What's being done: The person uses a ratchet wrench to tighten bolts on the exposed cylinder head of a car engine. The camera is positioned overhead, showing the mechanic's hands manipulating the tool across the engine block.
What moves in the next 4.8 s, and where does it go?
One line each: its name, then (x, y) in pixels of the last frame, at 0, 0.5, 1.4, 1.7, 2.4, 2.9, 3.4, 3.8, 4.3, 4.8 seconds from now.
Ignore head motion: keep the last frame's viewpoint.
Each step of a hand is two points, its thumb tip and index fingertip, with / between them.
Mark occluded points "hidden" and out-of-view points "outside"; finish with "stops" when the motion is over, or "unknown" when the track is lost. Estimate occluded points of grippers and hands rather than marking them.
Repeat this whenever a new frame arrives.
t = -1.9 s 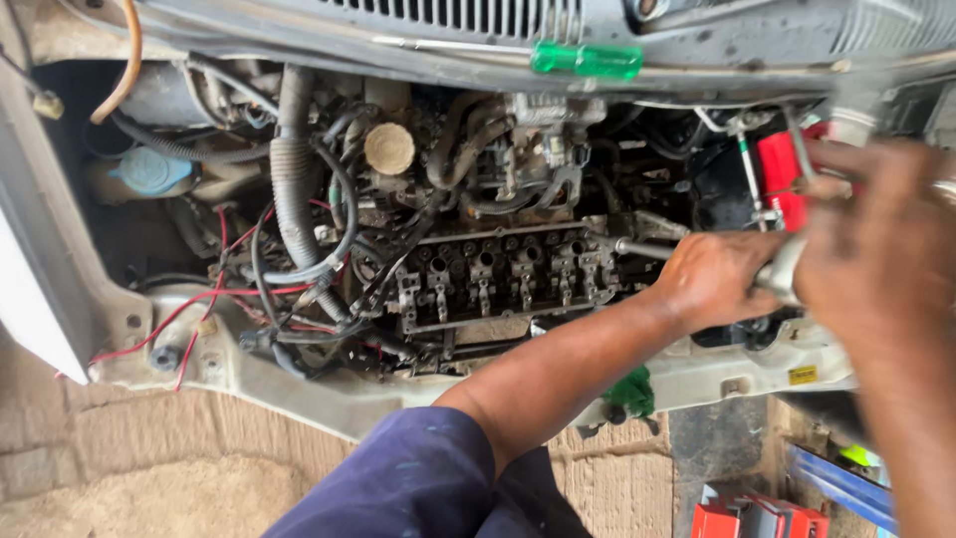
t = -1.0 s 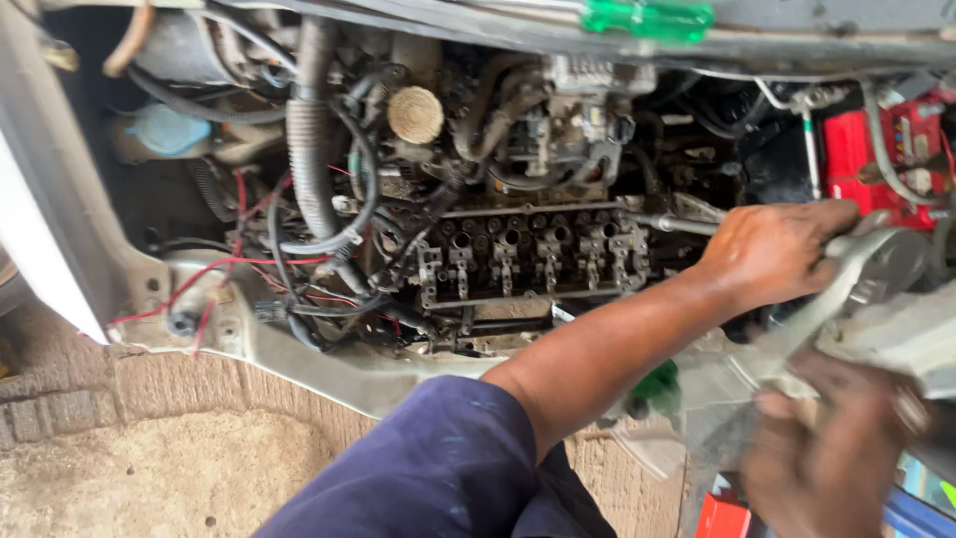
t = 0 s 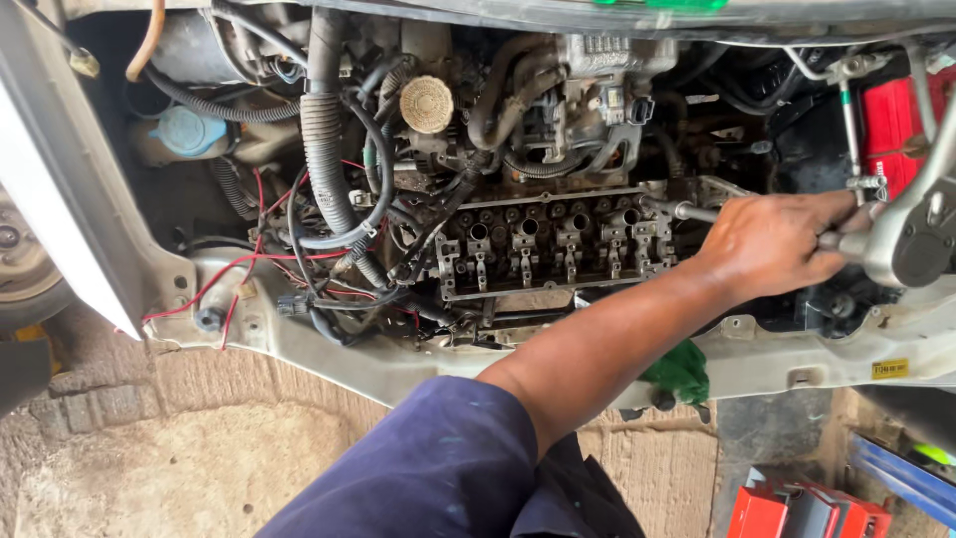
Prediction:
silver ratchet wrench with socket extension: (911, 239) (885, 246) (883, 226) (859, 260) (871, 204) (894, 226) (786, 202) outside (811, 173) (788, 173)
left hand: (831, 256)/(842, 212) (837, 239)/(843, 208) (820, 218)/(811, 202) (818, 252)/(803, 224) (783, 220)/(774, 206) (799, 213)/(784, 203) (742, 208)/(768, 160) (892, 192)/(911, 140) (748, 185)/(749, 169) (737, 207)/(742, 201)
right hand: (757, 289)/(809, 211) (726, 342)/(773, 257) (752, 253)/(860, 141) (779, 350)/(933, 276) (738, 287)/(845, 169) (837, 315)/(910, 248) (804, 338)/(826, 298) outside (827, 286)/(929, 184) (796, 220)/(863, 157)

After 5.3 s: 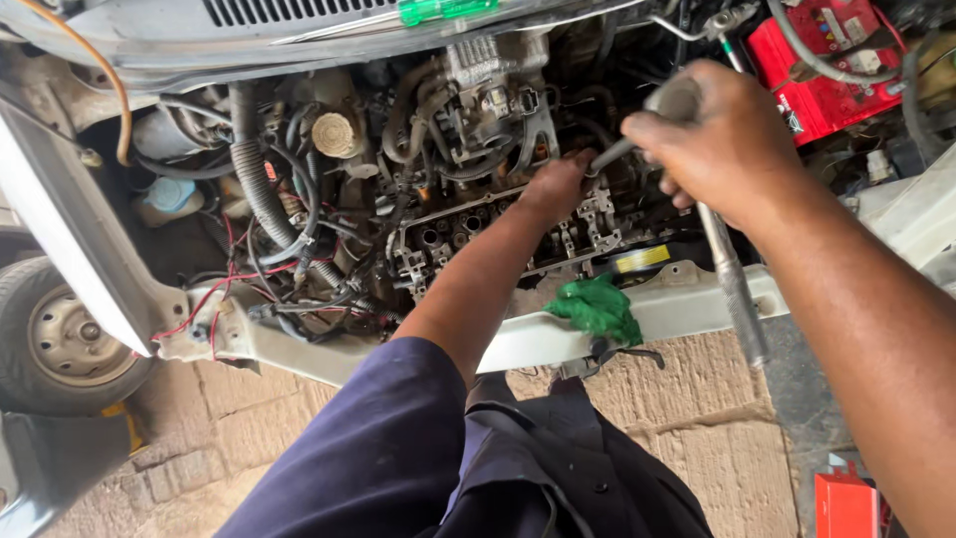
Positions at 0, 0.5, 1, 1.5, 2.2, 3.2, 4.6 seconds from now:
silver ratchet wrench with socket extension: (675, 105) (751, 49) (675, 110) (634, 123) (678, 114) (657, 201) (371, 297)
left hand: (597, 184)/(592, 154) (626, 152)/(618, 125) (590, 181)/(591, 158) (588, 186)/(597, 164) (576, 206)/(575, 203) (562, 195)/(552, 169) (430, 249)/(445, 228)
right hand: (632, 129)/(656, 122) (680, 110)/(713, 76) (640, 141)/(670, 115) (597, 152)/(632, 126) (640, 146)/(665, 117) (602, 242)/(619, 216) (376, 323)/(365, 286)

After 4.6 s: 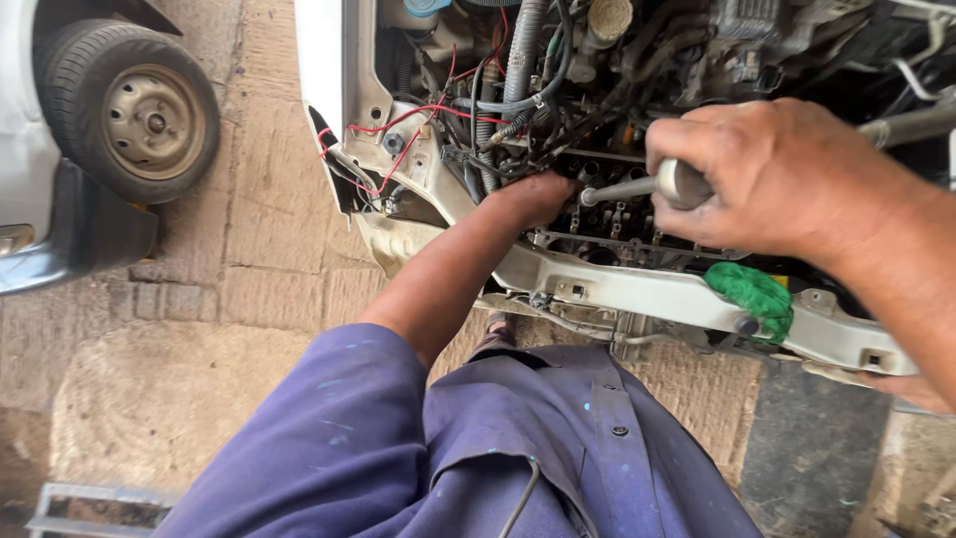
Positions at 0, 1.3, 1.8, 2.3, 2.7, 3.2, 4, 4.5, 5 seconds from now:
silver ratchet wrench with socket extension: (683, 182) (793, 242) (797, 199) (843, 186) (818, 167) (789, 169) (782, 238) (771, 271) (772, 235)
left hand: (566, 206)/(585, 196) (740, 235)/(730, 210) (746, 215)/(723, 189) (750, 204)/(728, 185) (745, 182)/(716, 178) (735, 174)/(719, 169) (739, 226)/(737, 201) (723, 254)/(732, 227) (723, 229)/(713, 207)
right hand: (665, 208)/(682, 170) (729, 244)/(713, 208) (733, 222)/(739, 194) (801, 219)/(820, 234) (778, 205)/(787, 194) (737, 188)/(744, 160) (743, 246)/(749, 222) (728, 257)/(753, 246) (744, 259)/(755, 228)

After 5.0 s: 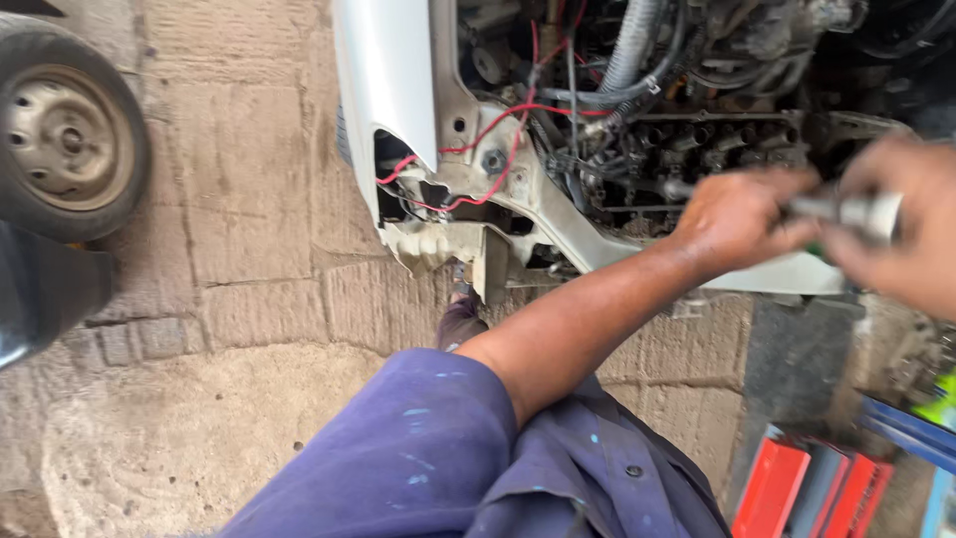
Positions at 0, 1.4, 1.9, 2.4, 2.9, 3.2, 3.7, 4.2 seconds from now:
silver ratchet wrench with socket extension: (874, 217) (906, 190) (902, 213) (884, 195) (889, 218) (843, 211) (830, 193) (845, 229)
left hand: (827, 215)/(806, 188) (849, 195)/(820, 176) (847, 209)/(819, 179) (813, 215)/(794, 177) (835, 228)/(820, 191) (812, 220)/(798, 174) (768, 212)/(778, 175) (866, 243)/(834, 209)
right hand: (830, 237)/(845, 206) (839, 206)/(857, 171) (826, 235)/(839, 212) (803, 206)/(841, 179) (824, 230)/(826, 200) (795, 191)/(824, 174) (771, 215)/(824, 149) (690, 346)/(742, 305)

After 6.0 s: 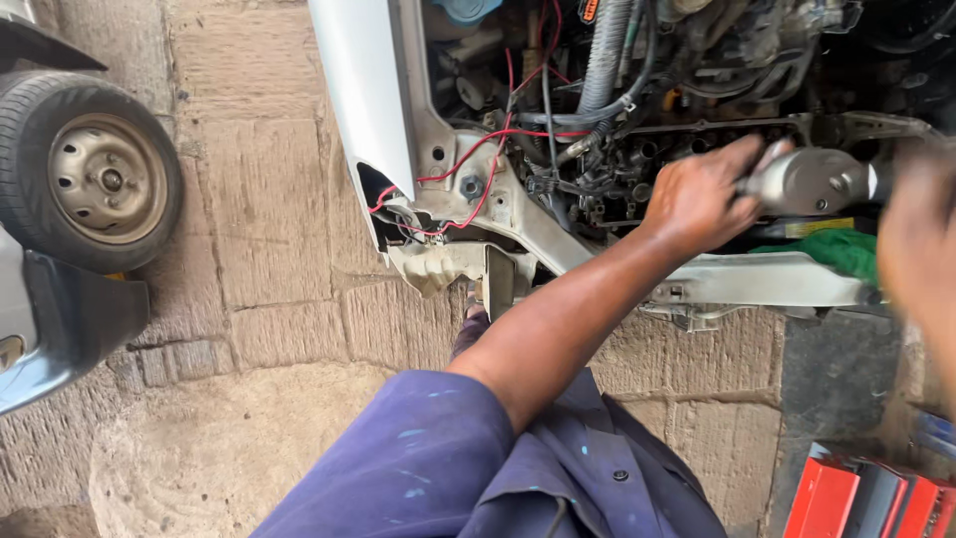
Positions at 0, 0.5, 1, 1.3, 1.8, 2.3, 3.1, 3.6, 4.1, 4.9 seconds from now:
silver ratchet wrench with socket extension: (814, 182) (806, 183) (801, 209) (785, 217) (793, 166) (813, 196) (785, 217) (806, 158) (795, 147) (801, 138)
left hand: (758, 198)/(758, 162) (749, 192)/(741, 168) (755, 185)/(736, 181) (749, 206)/(733, 198) (746, 175)/(727, 164) (765, 213)/(747, 168) (753, 185)/(728, 136) (760, 162)/(745, 103) (755, 151)/(740, 100) (735, 125)/(712, 91)

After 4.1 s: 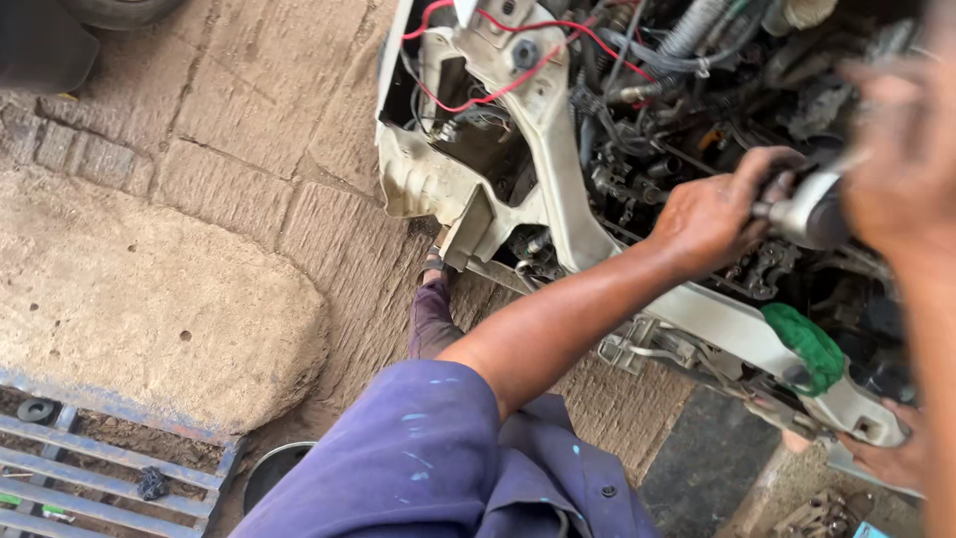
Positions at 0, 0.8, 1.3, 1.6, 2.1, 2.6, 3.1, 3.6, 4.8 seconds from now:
silver ratchet wrench with socket extension: (819, 209) (828, 202) (810, 210) (821, 221) (822, 217) (815, 238) (781, 221) (911, 166) (830, 104)
left hand: (777, 212)/(789, 155) (773, 179)/(768, 140) (748, 210)/(743, 149) (752, 202)/(753, 160) (746, 202)/(748, 173) (734, 215)/(748, 170) (701, 220)/(712, 179) (727, 192)/(733, 174) (732, 154)/(735, 123)
right hand: (872, 115)/(887, 84) (864, 133)/(889, 101) (667, 226)/(717, 115) unknown

